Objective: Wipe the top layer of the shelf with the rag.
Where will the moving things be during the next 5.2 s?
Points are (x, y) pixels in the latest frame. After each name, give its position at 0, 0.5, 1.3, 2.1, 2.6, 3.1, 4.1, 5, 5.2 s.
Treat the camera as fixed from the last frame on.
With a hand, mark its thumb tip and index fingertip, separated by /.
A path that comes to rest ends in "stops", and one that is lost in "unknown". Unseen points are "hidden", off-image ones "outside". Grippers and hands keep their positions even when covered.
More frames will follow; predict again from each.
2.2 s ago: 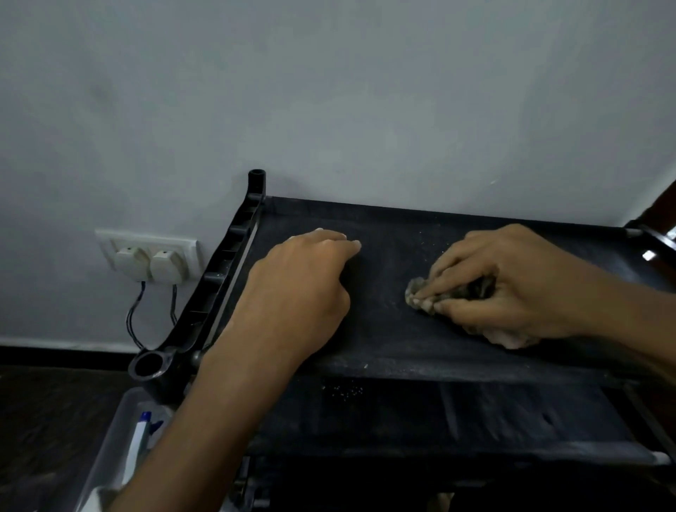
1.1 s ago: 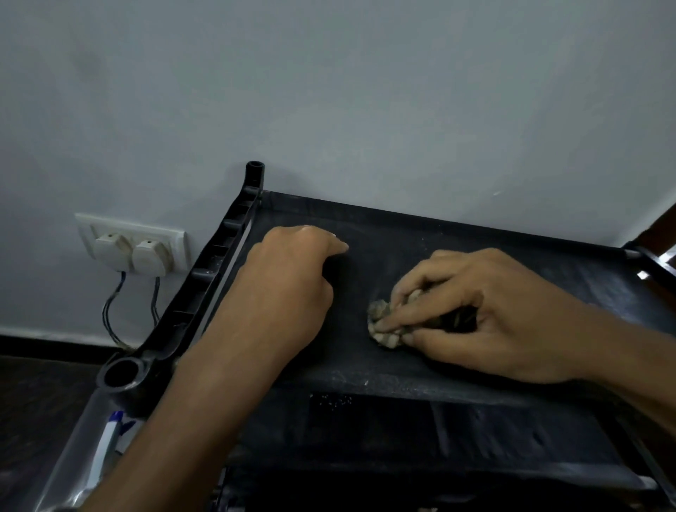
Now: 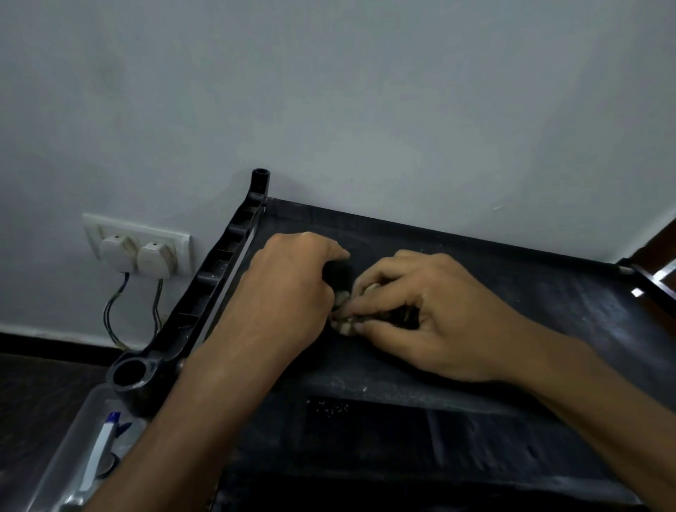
checkered beige rag: (364, 315) (376, 317) (368, 316) (487, 295) (481, 309) (482, 299) (494, 308) (458, 287) (449, 289)
left hand: (307, 273)/(350, 235) (299, 268)/(348, 235) (302, 266)/(350, 232) (384, 276)/(400, 245) (380, 273)/(389, 263) (380, 277)/(390, 268) (368, 269)/(392, 251) (377, 270)/(401, 240) (374, 272)/(400, 243)
right hand: (357, 325)/(332, 316) (371, 331)/(345, 323) (362, 329)/(336, 317) (467, 263)/(464, 239) (459, 289)/(443, 277) (452, 279)/(434, 267) (503, 248)/(512, 275) (460, 296)/(434, 264) (451, 303)/(428, 278)

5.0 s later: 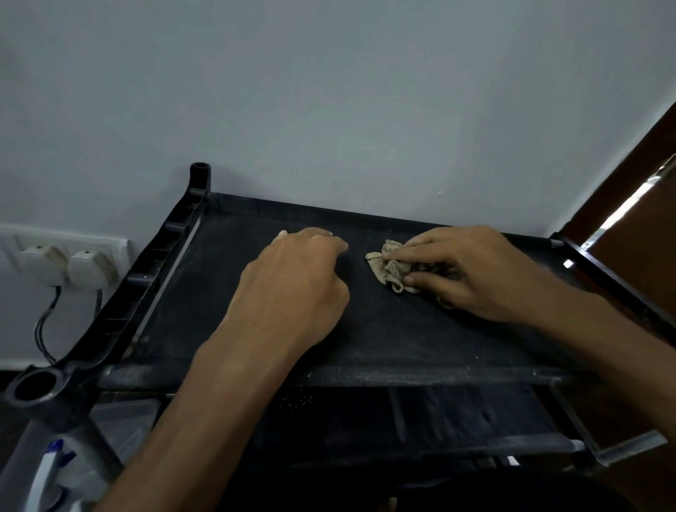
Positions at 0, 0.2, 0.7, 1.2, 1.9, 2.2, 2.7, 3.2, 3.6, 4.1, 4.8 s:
checkered beige rag: (404, 270) (396, 273) (404, 284) (431, 285) (418, 294) (420, 277) (419, 275) (400, 266) (418, 263) (486, 306) (545, 298)
left hand: (323, 260)/(347, 228) (320, 262)/(345, 231) (358, 264)/(359, 243) (368, 261)/(367, 243) (355, 262)/(363, 248) (365, 265)/(375, 249) (365, 263)/(373, 245) (351, 261)/(356, 237) (351, 260)/(358, 235) (351, 255)/(359, 233) (429, 253)/(454, 250)
right hand: (406, 278)/(381, 249) (398, 286)/(375, 263) (391, 296)/(378, 270) (401, 272)/(398, 261) (409, 303)/(391, 274) (405, 280)/(395, 259) (405, 279)/(390, 260) (394, 271)/(377, 251) (411, 266)/(396, 249) (478, 320)/(450, 299) (530, 306)/(499, 283)

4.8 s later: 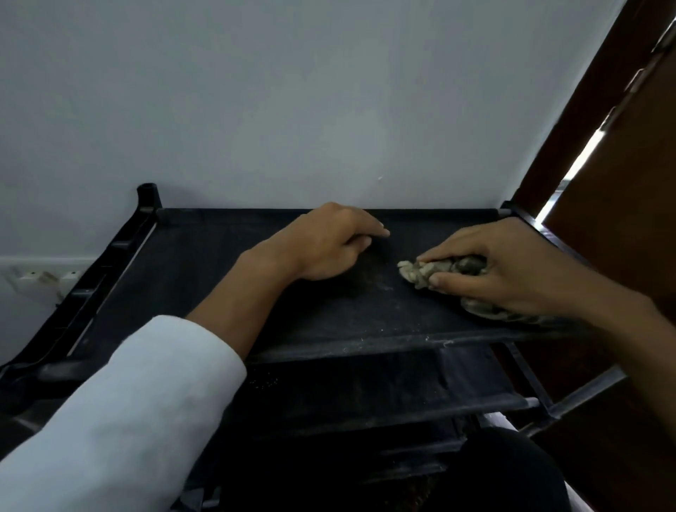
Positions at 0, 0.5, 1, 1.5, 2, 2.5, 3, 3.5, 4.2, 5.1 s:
checkered beige rag: (449, 270) (429, 282) (414, 272) (396, 275) (377, 299) (353, 297) (435, 314) (345, 319) (422, 278) (403, 266)
left hand: (360, 239)/(386, 233) (334, 248)/(375, 248) (303, 231)/(347, 226) (308, 228)/(341, 227) (300, 224)/(337, 227) (292, 226)/(334, 229) (295, 226)/(337, 228) (297, 229)/(337, 231) (297, 226)/(339, 229) (300, 229)/(340, 226)
right hand: (432, 280)/(413, 260) (418, 295)/(396, 283) (405, 282)/(385, 271) (384, 286)/(363, 271) (369, 312)/(343, 296) (346, 306)/(325, 296) (441, 318)/(412, 316) (353, 321)/(323, 318) (414, 210)/(420, 239) (379, 247)/(364, 242)

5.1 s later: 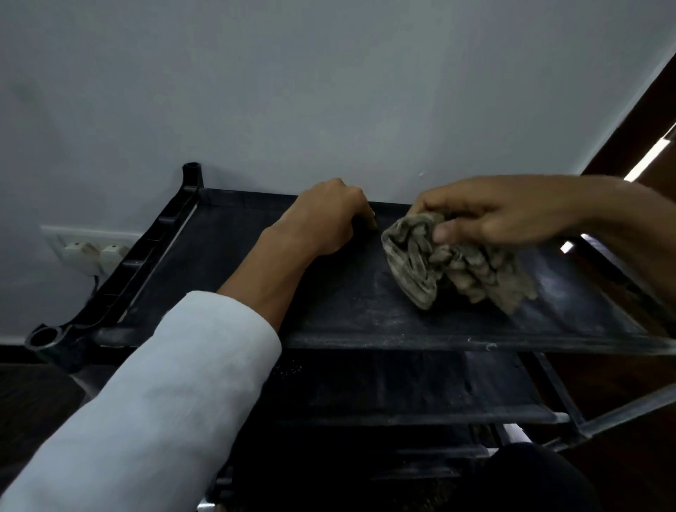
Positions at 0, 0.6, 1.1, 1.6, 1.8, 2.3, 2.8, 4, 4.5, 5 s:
checkered beige rag: (449, 264) (403, 289) (403, 262) (401, 240) (385, 259) (401, 285) (360, 273) (554, 274) (515, 260) (460, 279)
left hand: (338, 219)/(378, 219) (336, 217)/(376, 221) (330, 216)/(372, 220) (338, 219)/(375, 220) (335, 216)/(374, 215) (337, 216)/(375, 216) (335, 214)/(375, 189) (394, 215)/(433, 198) (402, 230)/(439, 217) (392, 230)/(432, 213)
right hand: (425, 242)/(408, 236) (395, 299)/(376, 285) (397, 268)/(384, 262) (404, 247)/(390, 241) (382, 262)/(367, 254) (407, 306)/(381, 302) (360, 278)/(341, 272) (547, 281)/(531, 261) (502, 263)/(487, 251) (458, 285)/(442, 276)

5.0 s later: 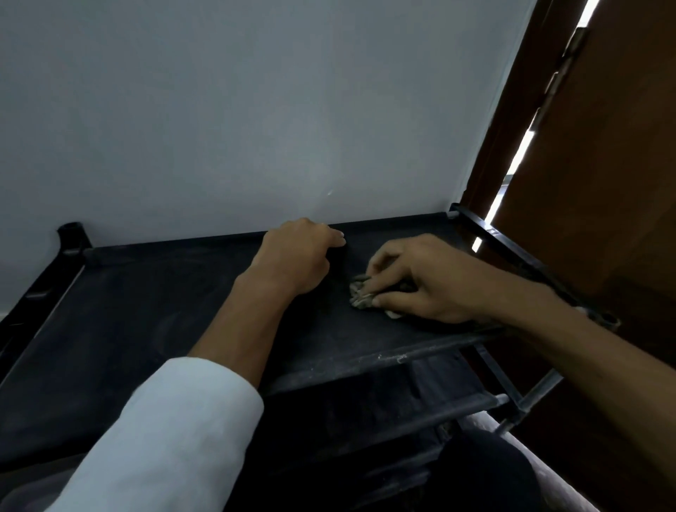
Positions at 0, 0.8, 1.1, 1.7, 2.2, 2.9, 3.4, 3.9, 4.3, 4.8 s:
checkered beige rag: (376, 292) (375, 254) (425, 247) (413, 241) (436, 250) (425, 249) (444, 256) (492, 272) (564, 306) (448, 323)
right hand: (375, 300)/(361, 293) (362, 258)/(352, 250) (410, 245)/(401, 238) (398, 242)/(389, 233) (409, 229)/(408, 224) (405, 245)/(390, 232) (444, 264)/(417, 249) (497, 271)/(456, 270) (549, 299)/(509, 297) (444, 316)/(402, 322)

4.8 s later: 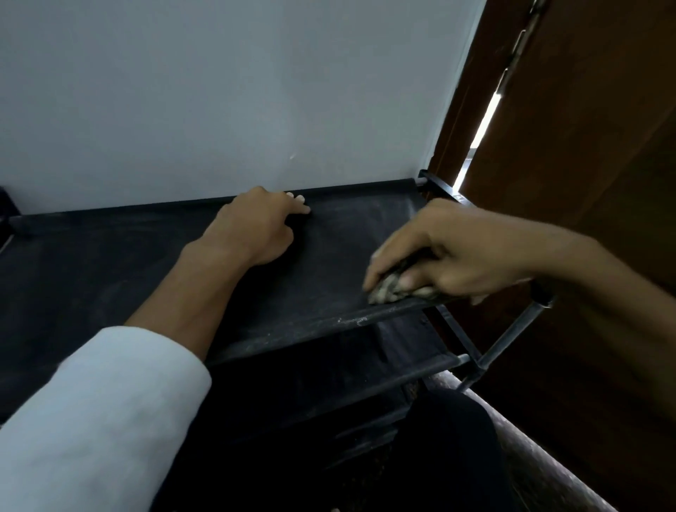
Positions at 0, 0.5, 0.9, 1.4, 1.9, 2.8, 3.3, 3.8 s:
checkered beige rag: (407, 285) (431, 267) (362, 268) (400, 210) (329, 215) (119, 322) (103, 320) (122, 241)
left hand: (271, 228)/(308, 205) (270, 228)/(309, 201) (272, 227)/(308, 199) (273, 228)/(310, 200) (285, 202)/(303, 175) (25, 280)/(63, 234) (15, 293)/(61, 252) (4, 294)/(44, 258)
right hand: (403, 278)/(361, 286) (432, 269)/(392, 267) (361, 270)/(332, 258) (385, 210)/(372, 194) (306, 219)/(301, 212) (108, 334)/(76, 321) (94, 328)/(65, 319) (106, 249)/(93, 240)

